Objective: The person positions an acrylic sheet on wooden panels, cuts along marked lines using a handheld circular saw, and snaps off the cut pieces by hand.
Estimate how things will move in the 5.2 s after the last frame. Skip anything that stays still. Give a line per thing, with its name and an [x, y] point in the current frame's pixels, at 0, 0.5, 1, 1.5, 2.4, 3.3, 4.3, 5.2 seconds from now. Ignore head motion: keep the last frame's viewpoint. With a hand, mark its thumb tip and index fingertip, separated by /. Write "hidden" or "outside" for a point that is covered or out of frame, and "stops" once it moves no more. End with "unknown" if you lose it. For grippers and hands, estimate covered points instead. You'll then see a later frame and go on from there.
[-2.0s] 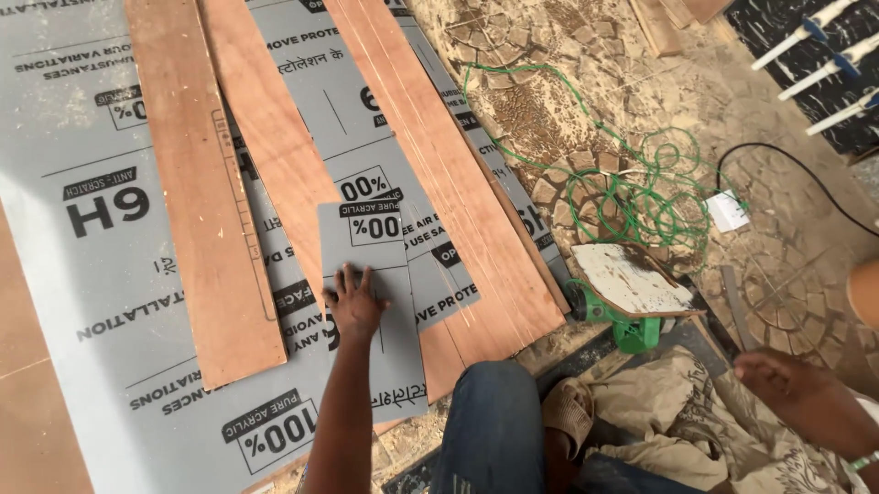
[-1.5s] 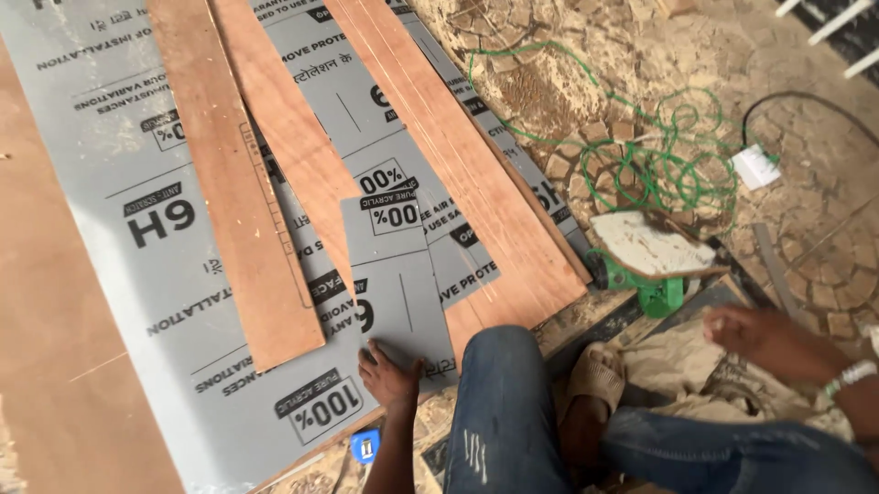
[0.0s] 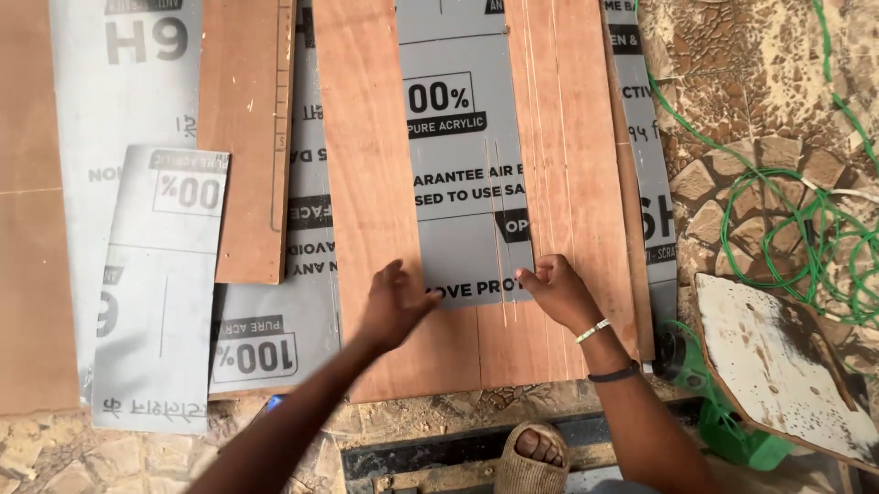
green circular saw: [769, 377] [769, 377] [769, 377] [769, 377] [769, 377] [784, 289] [456, 243] [465, 253]
long gray acrylic sheet: [464, 144] [473, 151] [485, 162] [361, 274] [372, 249] [340, 383] stops
left hand: [429, 296]/[390, 262] [467, 277]/[423, 263] [448, 262]/[443, 272] [307, 415]/[303, 407] [393, 355]/[387, 272] [445, 373]/[413, 319] [462, 365]/[418, 324] [449, 364]/[433, 328]
right hand: [519, 271]/[540, 279] [548, 262]/[550, 274] [572, 277]/[562, 279] [539, 392]/[542, 407] [781, 431]/[751, 444] [792, 287]/[741, 307] [515, 200]/[524, 236] [525, 224]/[530, 250]

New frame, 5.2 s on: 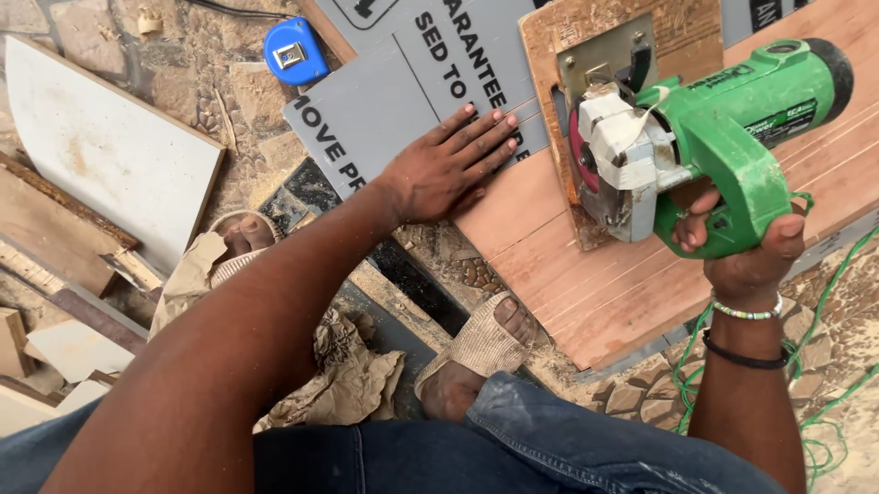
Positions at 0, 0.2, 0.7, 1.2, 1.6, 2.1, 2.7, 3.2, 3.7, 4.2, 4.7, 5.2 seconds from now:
green circular saw: [680, 144] [668, 136] [668, 133] [667, 128] [670, 122] [676, 114] [680, 101] [673, 92] [671, 85] [667, 82] [663, 76] [664, 71]
right hand: [812, 228]/[706, 220] [798, 224]/[700, 214] [799, 230]/[698, 218] [800, 228]/[698, 216] [801, 223]/[697, 213] [804, 217]/[696, 207] [800, 209]/[692, 193] [792, 201]/[687, 188] [791, 195]/[687, 187] [792, 192]/[688, 183] [791, 186]/[689, 174] [794, 183]/[689, 173]

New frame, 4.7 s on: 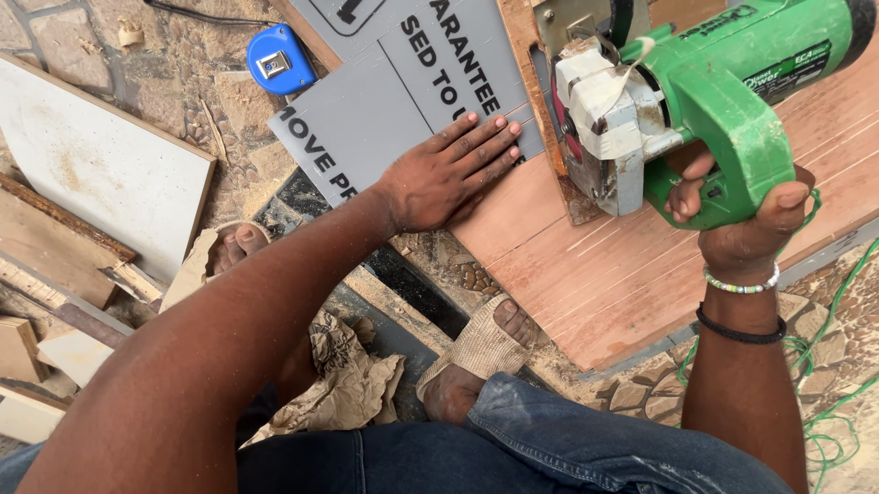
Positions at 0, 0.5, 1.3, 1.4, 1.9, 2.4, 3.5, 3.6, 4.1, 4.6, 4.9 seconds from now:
green circular saw: [670, 100] [672, 96] [672, 91] [672, 91] [838, 173] [871, 287] [816, 326] stops
long gray acrylic sheet: [415, 82] [415, 82] [415, 82] [415, 82] [415, 82] [415, 82] outside outside [562, 4] outside outside
wider gray acrylic strip: hidden hidden hidden hidden hidden hidden [430, 173] [430, 173] [425, 203] [437, 239] [394, 259]
left hand: [489, 196]/[520, 147] [489, 196]/[520, 147] [489, 196]/[520, 146] [490, 196]/[520, 144] [494, 191]/[526, 140] [495, 187]/[516, 129] [308, 89]/[269, 23] [305, 97]/[262, 63] [309, 88]/[275, 99] [307, 69]/[274, 96] [298, 58]/[267, 85]
right hand: [808, 198]/[698, 180] [812, 196]/[699, 179] [810, 188]/[700, 167] [813, 185]/[700, 163] outside/[872, 297] [750, 317]/[732, 302] [480, 193]/[469, 172] [476, 185]/[462, 171] [472, 169]/[471, 158] [439, 240]/[427, 217] [467, 204]/[476, 184]

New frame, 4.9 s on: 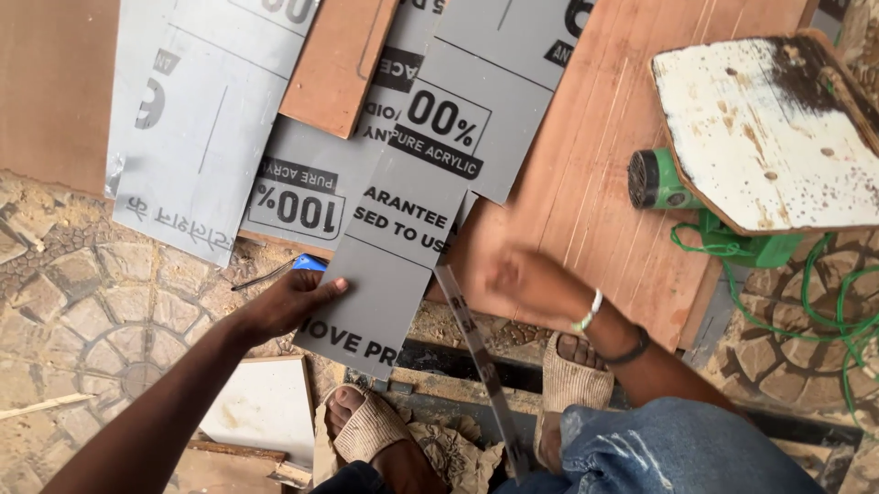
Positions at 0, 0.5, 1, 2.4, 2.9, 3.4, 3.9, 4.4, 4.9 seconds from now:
green circular saw: [753, 148] [753, 148] [753, 148] [600, 195] [578, 211] [577, 213] [570, 209] stops
long gray acrylic sheet: [439, 151] [431, 147] [439, 143] [469, 145] stops
thin gray acrylic strip: [464, 213] [468, 218] [519, 289] [452, 238] stops
left hand: [344, 282]/[343, 309] [345, 262]/[342, 282] [367, 261]/[353, 272] [498, 169]/[509, 120] [497, 171]/[513, 133] [498, 181]/[512, 132] stops
right hand: [479, 281]/[483, 269] [472, 205]/[463, 213] [602, 290]/[590, 284] [673, 210]/[625, 214] [648, 265]/[589, 263] [641, 275]/[586, 267] [634, 273]/[582, 265] [637, 273]/[586, 263] [642, 269]/[589, 260]

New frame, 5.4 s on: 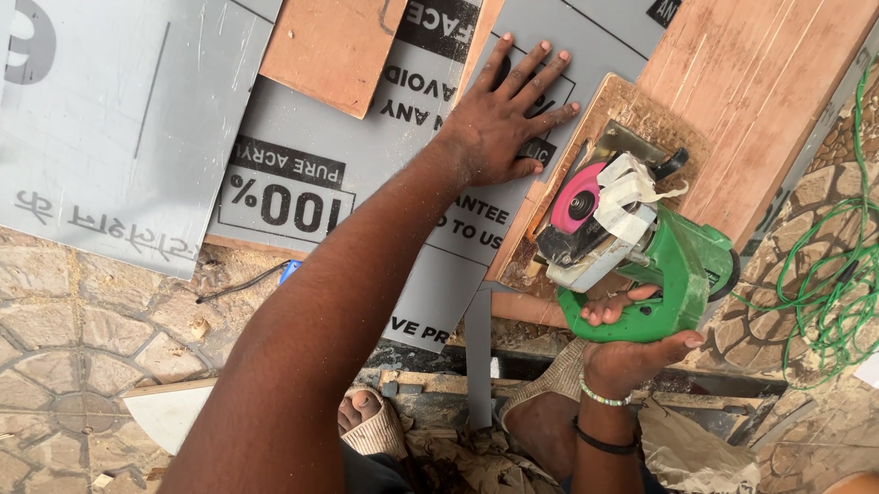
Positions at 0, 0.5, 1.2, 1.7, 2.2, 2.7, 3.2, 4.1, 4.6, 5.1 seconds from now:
green circular saw: [628, 222] [632, 219] [635, 213] [635, 211] [635, 210] [722, 242] [772, 209] [725, 162] [717, 149] [713, 144]
left hand: [543, 173]/[574, 107] [544, 172]/[575, 106] [546, 173]/[577, 106] [545, 172]/[577, 106] [545, 172]/[577, 106] [550, 165]/[590, 76] [541, 174]/[544, 74] [529, 161]/[539, 77] [515, 164]/[533, 73] [519, 164]/[530, 71]
right hand: [710, 351]/[634, 298] [715, 352]/[636, 296] [719, 346]/[639, 297] [718, 341]/[637, 294] [717, 340]/[638, 289] outside/[766, 292] outside/[817, 245] outside/[790, 211] [877, 184]/[776, 198] [876, 180]/[771, 192]

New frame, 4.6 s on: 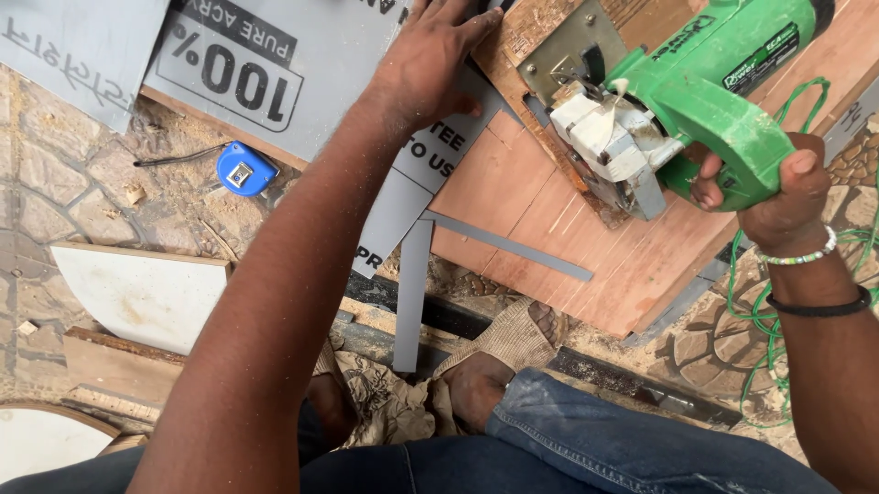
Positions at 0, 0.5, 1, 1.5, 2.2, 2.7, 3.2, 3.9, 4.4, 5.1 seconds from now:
green circular saw: [659, 113] [655, 104] [652, 102] [650, 99] [648, 96] [646, 95] [642, 95] [643, 91] [641, 89] [760, 207]
left hand: [466, 109]/[492, 5] [469, 108]/[489, 0] [471, 108]/outside [471, 107]/outside [472, 110]/outside [471, 110]/outside [466, 111]/outside [459, 108]/outside [460, 106]/outside [470, 114]/outside
right hand: [802, 152]/[711, 178] [801, 144]/[707, 170] [796, 140]/[704, 165] [798, 138]/[704, 164] [797, 135]/[703, 159] [794, 135]/[699, 159] [787, 134]/[697, 156] [790, 133]/[695, 157] [788, 134]/[695, 154] [874, 320]/[813, 286]

